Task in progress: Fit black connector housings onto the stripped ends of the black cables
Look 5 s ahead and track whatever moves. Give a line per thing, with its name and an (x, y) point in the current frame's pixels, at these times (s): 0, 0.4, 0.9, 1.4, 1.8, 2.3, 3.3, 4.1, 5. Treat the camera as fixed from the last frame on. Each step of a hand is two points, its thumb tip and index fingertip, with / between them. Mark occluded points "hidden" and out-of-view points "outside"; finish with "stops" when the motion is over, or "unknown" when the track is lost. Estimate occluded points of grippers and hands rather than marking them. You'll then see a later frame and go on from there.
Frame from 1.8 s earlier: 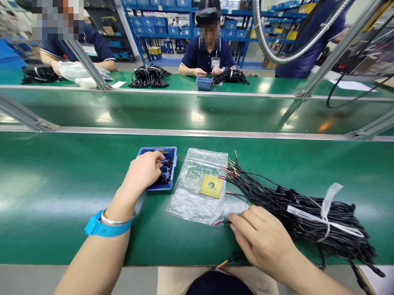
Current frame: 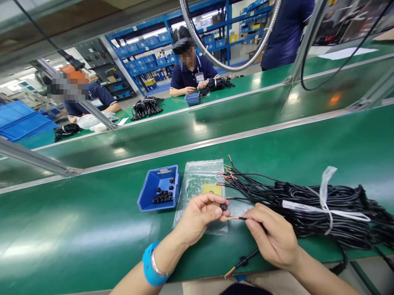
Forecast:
black cable with stripped end: (244, 219) (241, 215) (241, 216) (239, 215) (237, 217) (237, 224) (240, 223) stops
black connector housing: (223, 207) (222, 210) (221, 209) (222, 211) (229, 217) (234, 224) (236, 223) (235, 221) (237, 224)
left hand: (225, 211)/(223, 203) (223, 215)/(223, 206) (221, 213)/(222, 204) (224, 215)/(224, 207) (235, 225)/(231, 214) (231, 225)/(238, 224) (237, 227)/(237, 229) (237, 225)/(236, 225) (240, 228)/(240, 228)
right hand: (251, 221)/(244, 221) (251, 217)/(245, 219) (249, 218)/(244, 221) (246, 218)/(242, 219) (243, 221)/(239, 221) (243, 227)/(239, 234) (244, 222)/(239, 226) (243, 223)/(238, 224) (246, 224)/(242, 231)

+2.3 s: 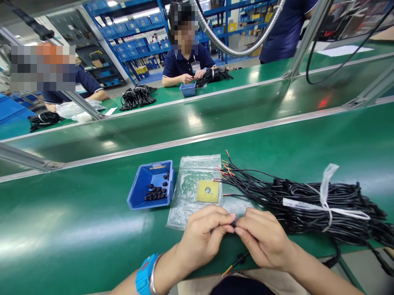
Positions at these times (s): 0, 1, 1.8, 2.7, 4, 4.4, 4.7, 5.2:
black cable with stripped end: (238, 225) (240, 223) (241, 220) (240, 223) (249, 251) (259, 257) stops
black connector housing: (233, 224) (235, 222) (234, 220) (235, 223) hidden (258, 270) stops
left hand: (229, 224)/(237, 223) (235, 225)/(236, 228) (236, 224)/(235, 223) (238, 227)/(238, 227) (243, 269)/(243, 239) (256, 271)/(258, 234) (239, 236)/(234, 198) (224, 222)/(213, 178)
right hand: (242, 226)/(238, 233) (243, 221)/(238, 225) (242, 222)/(237, 223) (245, 223)/(240, 230) (255, 241)/(245, 240) (263, 206)/(256, 206) (253, 203)/(253, 209) (253, 210)/(246, 208)

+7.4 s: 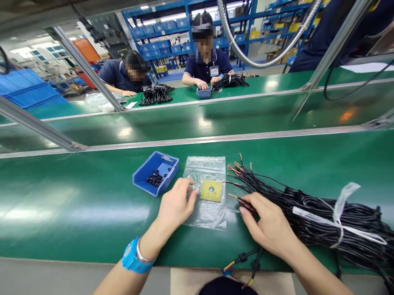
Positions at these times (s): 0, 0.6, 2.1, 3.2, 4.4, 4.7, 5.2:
black cable with stripped end: (244, 203) (240, 210) (247, 208) (249, 205) (246, 207) stops
black connector housing: hidden hidden (201, 187) (228, 200) (228, 199) (228, 200) (236, 207)
black cable with stripped end: (247, 208) (249, 214) (262, 220) (268, 211) (262, 214) (261, 215) (259, 216)
left hand: (194, 190)/(193, 186) (239, 209)/(227, 215) (203, 190)/(204, 186) (232, 203)/(228, 195) (231, 202)/(229, 196) (232, 203)/(230, 197) (241, 214)/(236, 204)
right hand: (244, 208)/(241, 204) (246, 212)/(239, 214) (253, 213)/(244, 208) (256, 208)/(251, 208) (253, 210)/(247, 210) (253, 211)/(246, 211) (250, 212)/(245, 211)

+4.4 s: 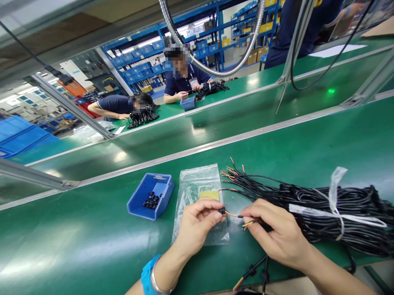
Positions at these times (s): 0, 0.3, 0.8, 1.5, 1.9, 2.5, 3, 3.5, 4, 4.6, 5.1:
black cable with stripped end: (241, 216) (241, 218) (239, 218) (240, 226) (240, 223) (243, 227) (245, 223) (245, 225) (245, 223) (248, 240) (249, 255)
black connector housing: (222, 211) (223, 212) (232, 217) (235, 225) (235, 223) (238, 226) (239, 223) (240, 225) (238, 224) hidden hidden
black cable with stripped end: (258, 220) (258, 222) (256, 223) (252, 232) (246, 227) (248, 233) (249, 229) (249, 227) (249, 224) (245, 244) (238, 232)
left hand: (225, 214)/(223, 207) (226, 215)/(224, 209) (237, 225)/(233, 214) (238, 229)/(241, 225) (241, 227)/(237, 225) (241, 230)/(243, 228) (241, 228)/(238, 226) (244, 230)/(245, 225) (233, 233)/(233, 207) (191, 244)/(205, 231) (160, 199)/(165, 198)
right hand: (250, 218)/(243, 219) (249, 218)/(242, 220) (247, 219)/(241, 221) (250, 225)/(244, 233) (247, 223)/(240, 227) (250, 227)/(246, 236) (249, 223)/(246, 230) (247, 222)/(244, 230) (246, 222)/(246, 231) (243, 235)/(247, 243) (237, 233)/(235, 235)

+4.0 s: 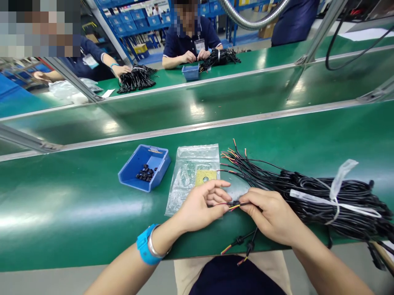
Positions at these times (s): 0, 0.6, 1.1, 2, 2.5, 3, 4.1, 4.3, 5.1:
black cable with stripped end: (243, 203) (241, 218) (239, 230) stops
black connector housing: (235, 203) hidden hidden (244, 225) stops
black cable with stripped end: (246, 205) (236, 221) (233, 211) (245, 199) (248, 196) (244, 194) (244, 194) (245, 194) (237, 201)
black connector housing: hidden hidden hidden (209, 179) (213, 179) (222, 191) (223, 194) (223, 196) (230, 200)
left hand: (229, 211)/(231, 187) (188, 218)/(203, 207) (154, 172)/(159, 172) (207, 182)/(210, 174) (211, 183)/(217, 168) (224, 195)/(221, 187) (223, 198)/(221, 191) (224, 199)/(221, 191) (236, 205)/(231, 198)
right hand: (244, 203)/(241, 210) (236, 213)/(239, 220) (233, 211)/(230, 213) (248, 201)/(243, 199) (252, 198)/(247, 197) (250, 197)/(246, 200) (253, 196)/(245, 199) (254, 196)/(246, 200) (245, 202)/(239, 205)

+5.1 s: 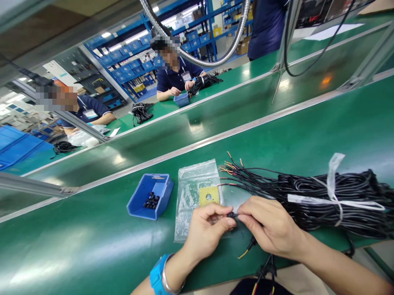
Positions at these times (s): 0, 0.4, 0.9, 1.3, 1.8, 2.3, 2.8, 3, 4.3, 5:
black cable with stripped end: (238, 215) (239, 219) (240, 219) (241, 219) (240, 215) (243, 220) (244, 217) (245, 221) hidden hidden
black connector housing: (231, 215) (234, 218) (236, 219) (236, 219) (235, 215) (238, 220) (237, 217) (239, 222) hidden hidden
small bunch of black cables: hidden hidden hidden hidden hidden hidden hidden hidden (236, 203) (235, 216)
left hand: (237, 220)/(233, 213) (238, 223)/(240, 218) (239, 222)/(242, 220) (239, 221)/(239, 221) (238, 219)/(237, 217) (242, 224)/(243, 221) (237, 227)/(235, 204) (231, 240)/(237, 217) (227, 214)/(220, 208) (231, 223)/(225, 218)
right hand: (244, 215)/(240, 219) (245, 219)/(242, 227) (243, 217)/(242, 226) (244, 216)/(245, 227) (242, 213)/(241, 219) (245, 219)/(246, 227) (243, 214)/(243, 221) (243, 223)/(242, 226) (238, 203)/(236, 206) (233, 217)/(225, 209)

